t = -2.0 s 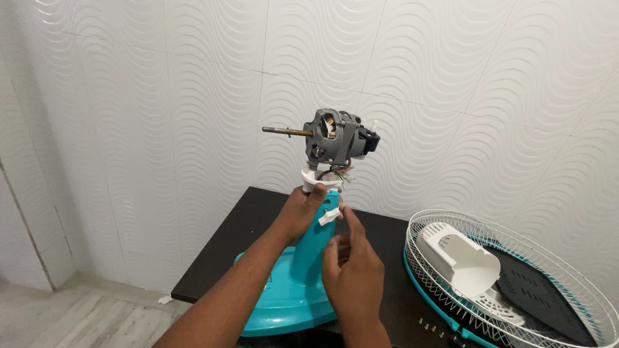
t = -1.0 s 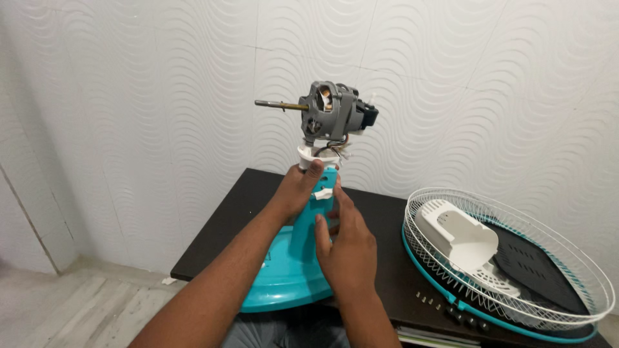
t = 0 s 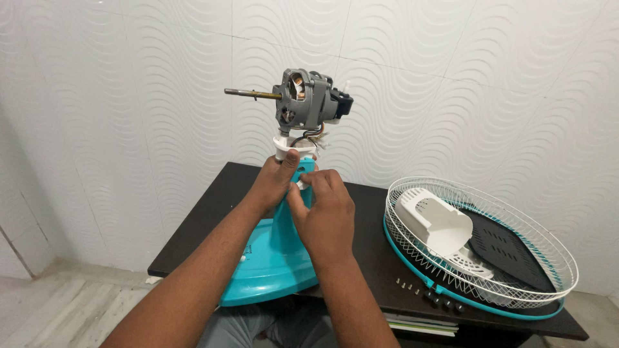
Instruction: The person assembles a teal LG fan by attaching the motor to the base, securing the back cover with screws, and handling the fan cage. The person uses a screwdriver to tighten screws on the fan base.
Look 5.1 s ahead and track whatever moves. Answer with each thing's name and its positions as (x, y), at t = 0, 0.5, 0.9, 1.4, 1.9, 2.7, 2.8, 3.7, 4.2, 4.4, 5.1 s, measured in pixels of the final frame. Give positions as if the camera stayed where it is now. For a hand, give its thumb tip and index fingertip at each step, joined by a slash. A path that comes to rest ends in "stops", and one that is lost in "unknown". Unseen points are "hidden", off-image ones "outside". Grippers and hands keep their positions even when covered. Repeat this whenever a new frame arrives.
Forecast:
teal fan stand with motor: (288, 208) (288, 210) (289, 210) (291, 208) (295, 207) (292, 205) (291, 208) (294, 217) (300, 210) (297, 205) (301, 211)
white wing knob: (303, 184) (302, 185) (302, 185) (305, 185) (305, 185) (300, 189) (300, 189) (303, 202) (306, 190) (307, 189) (311, 185)
left hand: (291, 151)/(313, 162) (294, 151)/(313, 163) (295, 151)/(313, 164) (296, 151)/(314, 164) (292, 154)/(312, 165) (283, 148)/(308, 163) (282, 148)/(308, 163) (316, 203)/(308, 187) (315, 191)/(312, 175) (315, 189)/(312, 175) (303, 184)/(310, 175)
right hand: (291, 187)/(303, 178) (292, 189)/(306, 179) (292, 190)/(307, 178) (292, 186)/(305, 179) (316, 191)/(325, 167) (277, 212)/(324, 180) (269, 221)/(300, 191) (280, 212)/(300, 187) (285, 212)/(301, 191) (287, 210)/(301, 191) (275, 218)/(294, 191)

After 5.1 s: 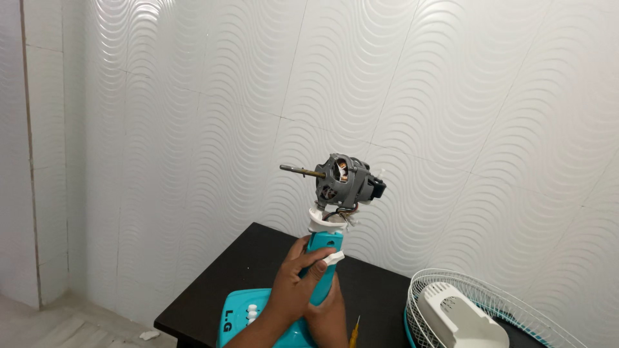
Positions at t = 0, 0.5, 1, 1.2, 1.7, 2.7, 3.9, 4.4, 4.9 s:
teal fan stand with motor: (320, 283) (320, 280) (321, 278) (314, 267) (318, 267) (325, 274) (326, 262) stops
left hand: (327, 260)/(335, 250) (330, 246)/(333, 253) (333, 251)/(331, 245) (342, 268)/(336, 246) (336, 269)/(343, 248) (334, 264)/(347, 245) (356, 251)/(334, 246) (345, 251)/(330, 239) (345, 252)/(329, 240)
right hand: (294, 286)/(316, 260) (292, 288)/(316, 259) (293, 286)/(322, 252) (300, 277)/(324, 253) (304, 279)/(327, 255) (304, 277)/(318, 260) (300, 286)/(309, 271) stops

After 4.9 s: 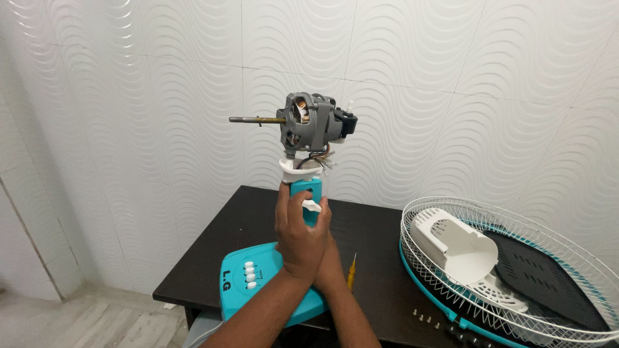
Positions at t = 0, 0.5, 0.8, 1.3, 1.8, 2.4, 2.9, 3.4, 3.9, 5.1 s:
teal fan stand with motor: (309, 218) (306, 218) (309, 217) (315, 212) (299, 209) (311, 223) (306, 217) (310, 220) stops
left hand: (327, 202)/(308, 193) (317, 214)/(330, 191) (316, 212)/(334, 200) (339, 190)/(328, 192) (322, 199)/(315, 233) (308, 210)/(316, 198) (323, 200)/(306, 224) (309, 215)/(312, 195) (302, 204)/(297, 203) (321, 214)/(316, 191)
right hand: (288, 243)/(301, 224) (293, 241)/(307, 218) (296, 242)/(310, 223) (291, 242)/(303, 225) (286, 236)/(301, 217) (293, 233)/(304, 219) (287, 237)/(306, 212) (289, 240)/(303, 217) (291, 236)/(306, 217) (295, 237)/(313, 211)

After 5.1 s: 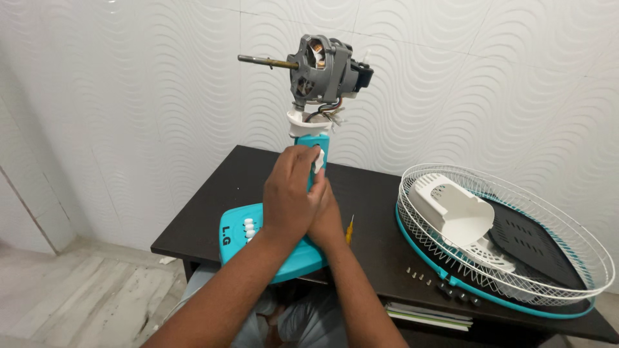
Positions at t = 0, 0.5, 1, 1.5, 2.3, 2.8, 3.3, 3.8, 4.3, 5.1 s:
teal fan stand with motor: (309, 179) (316, 182) (306, 183) (310, 184) (310, 188) (310, 188) (312, 189) (307, 191) (296, 193) (296, 196)
white wing knob: (319, 160) (318, 160) (316, 157) (315, 158) (313, 159) (314, 161) (320, 159) (319, 156) (319, 156) (314, 148)
left hand: (320, 173)/(317, 147) (314, 171)/(328, 164) (330, 170)/(303, 157) (318, 171)/(326, 158) (327, 171)/(308, 173) (327, 175)/(305, 160) (320, 180)/(316, 159) (332, 145)/(337, 139) (322, 132)/(319, 149) (323, 135)/(321, 140)
right hand: (291, 198)/(310, 173) (292, 200)/(308, 182) (290, 199)/(307, 178) (295, 195)/(306, 175) (297, 206)/(301, 193) (288, 207)/(304, 181) (297, 197)/(308, 183) (290, 219)/(300, 193) (348, 174)/(334, 179) (320, 157)/(326, 153)

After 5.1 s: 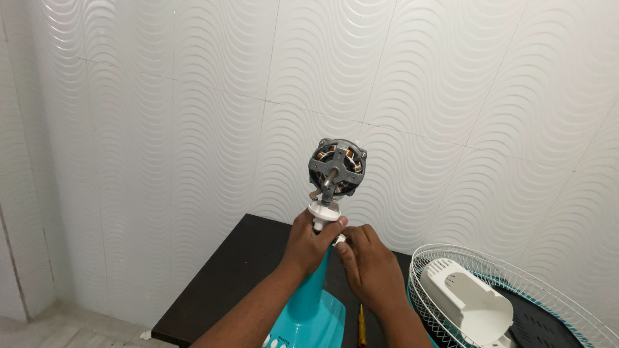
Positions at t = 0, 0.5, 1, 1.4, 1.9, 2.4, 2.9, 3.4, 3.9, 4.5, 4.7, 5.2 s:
left hand: (343, 221)/(339, 223) (343, 220)/(340, 217) (341, 220)/(338, 220) (336, 219)/(337, 215) (334, 217)/(336, 212) (333, 220)/(336, 212) (333, 218)/(336, 211) (338, 217)/(335, 208) (339, 217)/(336, 212) (338, 214)/(334, 206) (336, 213)/(333, 208) (336, 204)/(333, 207)
right hand: (340, 242)/(344, 236) (346, 220)/(339, 255) (331, 255)/(344, 228) (331, 238)/(341, 234) (339, 223)/(338, 238) (341, 226)/(336, 236) (344, 226)/(340, 248) (344, 225)/(342, 248) (346, 226)/(340, 249) (345, 220)/(339, 250) (345, 222)/(339, 249) (323, 282)/(327, 306)

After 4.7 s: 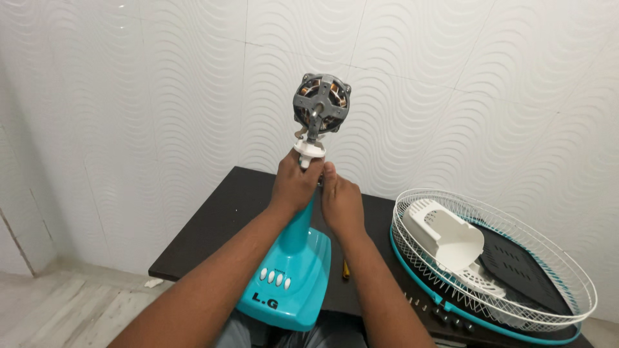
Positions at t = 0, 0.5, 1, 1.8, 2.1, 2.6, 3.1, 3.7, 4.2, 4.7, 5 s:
teal fan stand with motor: (300, 220) (297, 212) (296, 217) (301, 215) (300, 222) (300, 220) (296, 217) (288, 206) (295, 213) (298, 204) (296, 192)
left hand: (320, 156)/(317, 154) (319, 146)/(317, 151) (320, 151)/(317, 152) (322, 151)/(315, 147) (320, 156)/(306, 152) (318, 156)/(304, 151) (316, 170)/(291, 148) (264, 221)/(259, 218) (303, 248)/(290, 217) (307, 241)/(291, 207) (304, 226)/(290, 207)
right hand: (329, 164)/(325, 194) (310, 224)/(315, 247) (322, 230)/(317, 253) (325, 247)/(322, 252) (332, 251)/(325, 254) (325, 259)/(324, 255) (322, 288)/(310, 269) (287, 317)/(289, 268) (291, 281)/(290, 261) (299, 289)/(299, 269) (320, 292)/(319, 271)

